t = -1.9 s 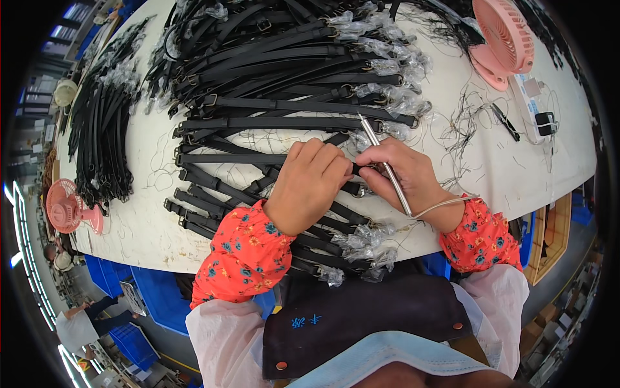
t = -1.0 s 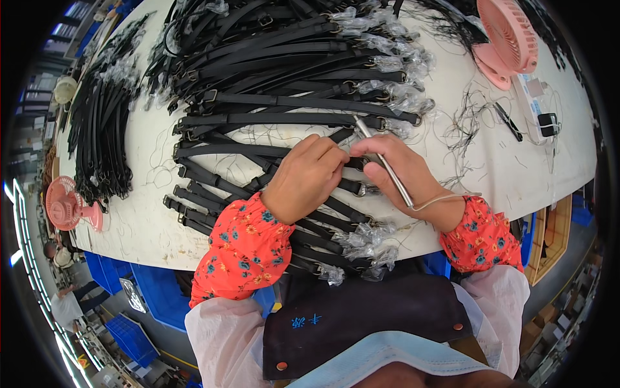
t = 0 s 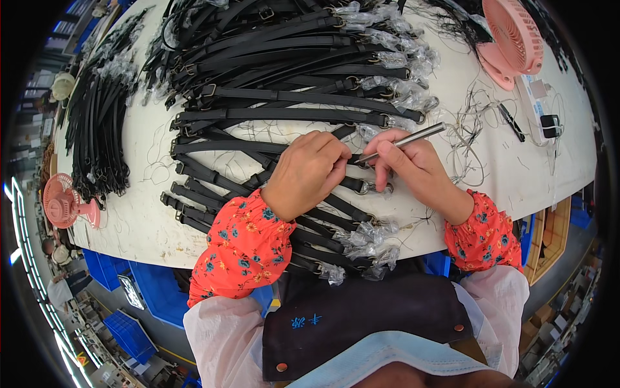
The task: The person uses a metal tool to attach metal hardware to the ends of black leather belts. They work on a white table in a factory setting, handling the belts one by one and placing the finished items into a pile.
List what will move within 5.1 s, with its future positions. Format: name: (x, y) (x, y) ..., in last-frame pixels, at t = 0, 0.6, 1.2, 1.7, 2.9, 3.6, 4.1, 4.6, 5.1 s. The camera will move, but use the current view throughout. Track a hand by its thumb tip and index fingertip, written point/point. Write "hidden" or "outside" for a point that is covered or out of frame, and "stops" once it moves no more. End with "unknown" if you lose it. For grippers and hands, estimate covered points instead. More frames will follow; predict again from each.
corded silver metal pen tool: (401, 143) (400, 143) (404, 143) (390, 161) (390, 166) (376, 169) (382, 167) (373, 150) (365, 159)
black leather belt with buckle: (276, 148) (276, 149) (274, 149) (270, 147) (270, 149) (271, 150) (270, 151) (261, 152) (259, 152)
left hand: (340, 161)/(343, 155) (340, 161)/(343, 155) (328, 143)/(330, 139) (326, 141)/(328, 137) (289, 112)/(289, 110) (284, 109)/(282, 109) (276, 103)/(278, 103) (283, 104)/(288, 106) (288, 108)/(292, 109)
right hand: (381, 144)/(375, 177) (379, 144)/(371, 172) (384, 142)/(366, 158) (366, 168)/(348, 163) (367, 173)/(349, 165) (374, 174)/(357, 161) (375, 171)/(360, 155) (351, 154)/(332, 152) (343, 163)/(324, 156)

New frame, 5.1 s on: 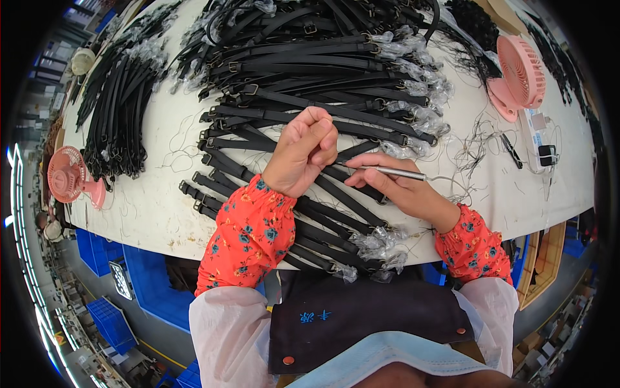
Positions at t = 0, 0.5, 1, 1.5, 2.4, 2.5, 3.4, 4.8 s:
corded silver metal pen tool: (386, 171) (389, 171) (383, 170) (395, 162) (398, 163) (397, 165) (390, 173) (408, 154)
black leather belt with buckle: (293, 153) (297, 152) (311, 147) (318, 148) (319, 154) (319, 154) (314, 157) (310, 157)
left hand: (325, 117)/(328, 119) (319, 148)/(322, 125) (325, 162)/(329, 143) (341, 158)/(347, 146) (341, 157)/(343, 150) (341, 159)/(341, 153) (277, 105)/(273, 91) (361, 177)/(360, 171)
right hand: (367, 172)/(349, 165) (371, 177)/(361, 163) (380, 174)/(369, 159) (380, 163)/(378, 153) (382, 164)/(380, 155) (382, 166)/(380, 158) (379, 178)/(376, 167) (394, 157)/(383, 131)

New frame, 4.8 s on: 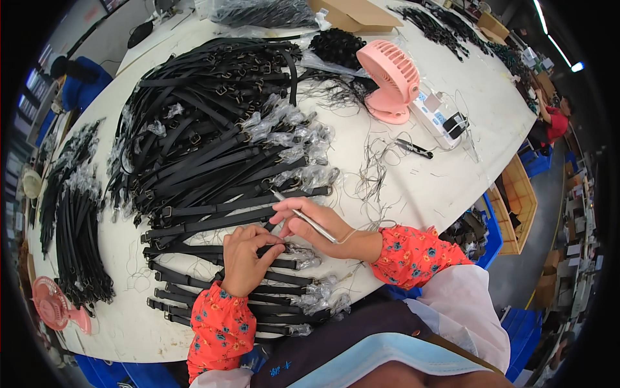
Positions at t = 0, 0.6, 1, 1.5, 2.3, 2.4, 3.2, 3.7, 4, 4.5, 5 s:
black leather belt with buckle: (232, 250) (228, 251) (226, 252) (225, 253) (223, 251) (223, 251) (223, 251) (222, 250) (222, 251) (220, 267) (221, 272)
left hand: (281, 249)/(279, 244) (273, 244)/(270, 241) (269, 241)/(266, 240) stops
right hand: (291, 226)/(277, 207) (298, 217)/(278, 202) (297, 206)/(289, 227) (293, 214)/(291, 234) (290, 224)/(304, 249) (290, 225)/(304, 249) (289, 225)/(291, 241) (293, 218)/(292, 238) (298, 214)/(290, 230) (298, 210)/(285, 218) (298, 210)/(285, 215)

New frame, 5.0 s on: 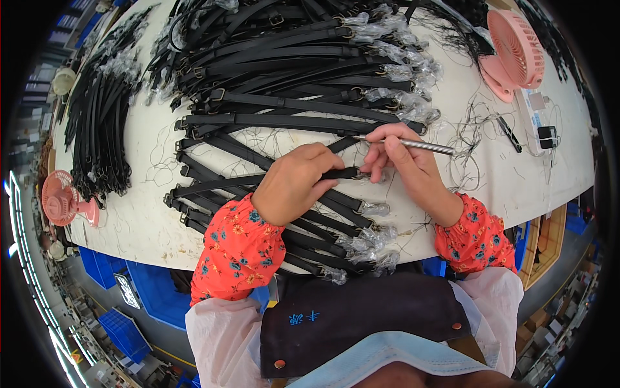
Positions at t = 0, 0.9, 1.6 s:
corded silver metal pen tool: (406, 144) (389, 145) (372, 159)
black leather belt with buckle: (265, 179) (278, 175) (278, 175)
black leather belt with buckle: (286, 121) (291, 128) (280, 149)
left hand: (334, 176)/(337, 168) (323, 152)/(336, 118) (321, 151)/(316, 138)
right hand: (390, 138)/(369, 138) (379, 153)/(377, 141) (366, 165)/(360, 155)

